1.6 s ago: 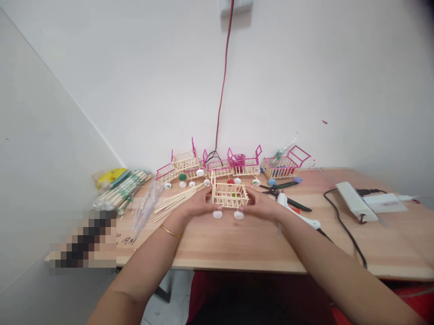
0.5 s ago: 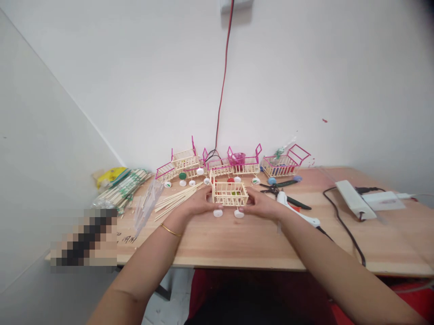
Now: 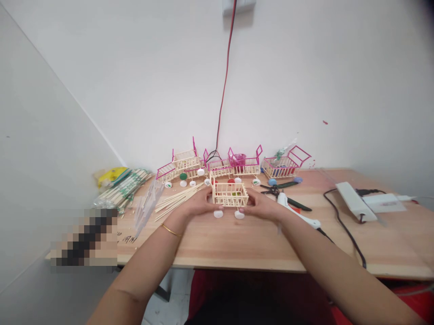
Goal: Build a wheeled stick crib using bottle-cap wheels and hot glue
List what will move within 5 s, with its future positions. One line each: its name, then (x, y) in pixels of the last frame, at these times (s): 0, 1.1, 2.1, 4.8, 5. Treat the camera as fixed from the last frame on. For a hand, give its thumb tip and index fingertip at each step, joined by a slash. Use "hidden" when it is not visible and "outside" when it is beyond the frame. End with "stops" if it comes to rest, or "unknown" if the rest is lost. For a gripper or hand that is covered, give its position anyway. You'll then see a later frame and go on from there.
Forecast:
left hand: (223, 209)/(225, 191) (221, 209)/(224, 189) (221, 214)/(224, 187) (215, 209)/(217, 201) (215, 208)/(216, 203)
right hand: (240, 210)/(235, 194) (240, 211)/(236, 195) (242, 216)/(235, 191) (241, 206)/(240, 186) (241, 206)/(239, 185)

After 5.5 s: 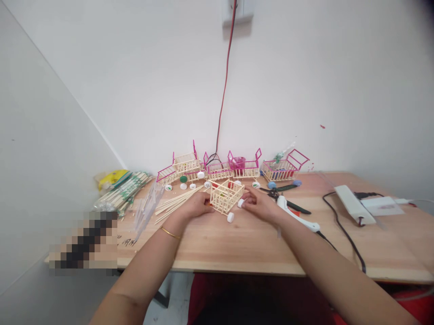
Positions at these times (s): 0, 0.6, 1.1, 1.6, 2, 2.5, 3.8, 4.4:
left hand: (215, 211)/(217, 207) (213, 204)/(217, 193) (213, 215)/(214, 190) (216, 216)/(212, 184) (217, 215)/(217, 186) (216, 212)/(215, 183) (214, 193)/(216, 189) (213, 191)/(216, 187)
right hand: (242, 205)/(240, 187) (240, 209)/(239, 188) (239, 210)/(239, 188) (238, 211)/(239, 189) (238, 216)/(234, 192) (239, 214)/(239, 187) (240, 207)/(234, 195) (240, 213)/(234, 199)

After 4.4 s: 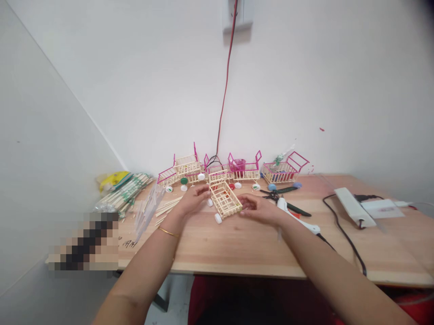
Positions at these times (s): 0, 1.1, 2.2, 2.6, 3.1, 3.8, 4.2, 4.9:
left hand: (213, 193)/(217, 189) (204, 188)/(207, 190) (201, 185)/(202, 192) (203, 184)/(201, 197) (204, 184)/(202, 192) (207, 184)/(206, 180) (213, 188)/(217, 192) (210, 187)/(216, 193)
right hand: (240, 215)/(234, 201) (239, 216)/(235, 202) (239, 216)/(234, 203) (239, 216)/(234, 202) (239, 216)/(234, 203) (239, 216)/(234, 202) (240, 214)/(233, 205) (243, 172)/(241, 174)

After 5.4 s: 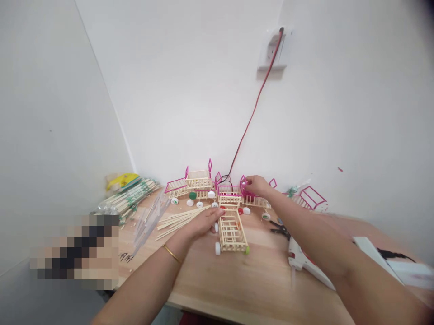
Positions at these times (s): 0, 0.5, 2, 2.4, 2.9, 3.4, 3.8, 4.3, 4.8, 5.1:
white and pink brush: hidden (257, 179) (264, 210) (247, 215) (249, 214) (251, 215) (244, 218) (254, 217) (242, 224) (251, 223)
left hand: (226, 209)/(231, 217) (225, 209)/(230, 218) (228, 219)/(231, 216) stops
right hand: (243, 186)/(243, 182) (254, 180)/(254, 181) (271, 209)/(270, 209) (253, 218)/(253, 215) (255, 218)/(255, 216) (257, 220)/(258, 217) (248, 223)/(248, 220) (258, 222)/(258, 220) (245, 230)/(242, 228) (251, 228)/(250, 228)

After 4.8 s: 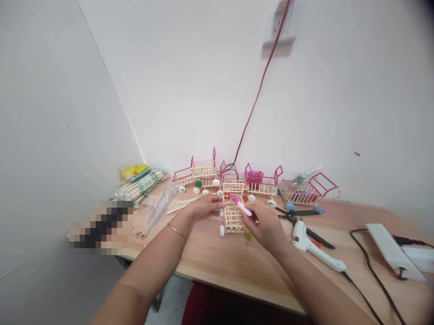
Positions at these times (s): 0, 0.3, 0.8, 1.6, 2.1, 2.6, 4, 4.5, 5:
white and pink brush: (241, 207) (251, 206) (251, 208) (249, 209) (250, 207) (257, 203) (256, 201) (245, 202) (244, 204)
right hand: (244, 212)/(242, 210) (250, 210)/(250, 210) (250, 211)/(250, 213) (249, 212)/(249, 213) (251, 210)/(251, 211) (258, 206)/(260, 208) (260, 204)/(262, 206) (249, 207)/(247, 207) (246, 208)/(245, 209)

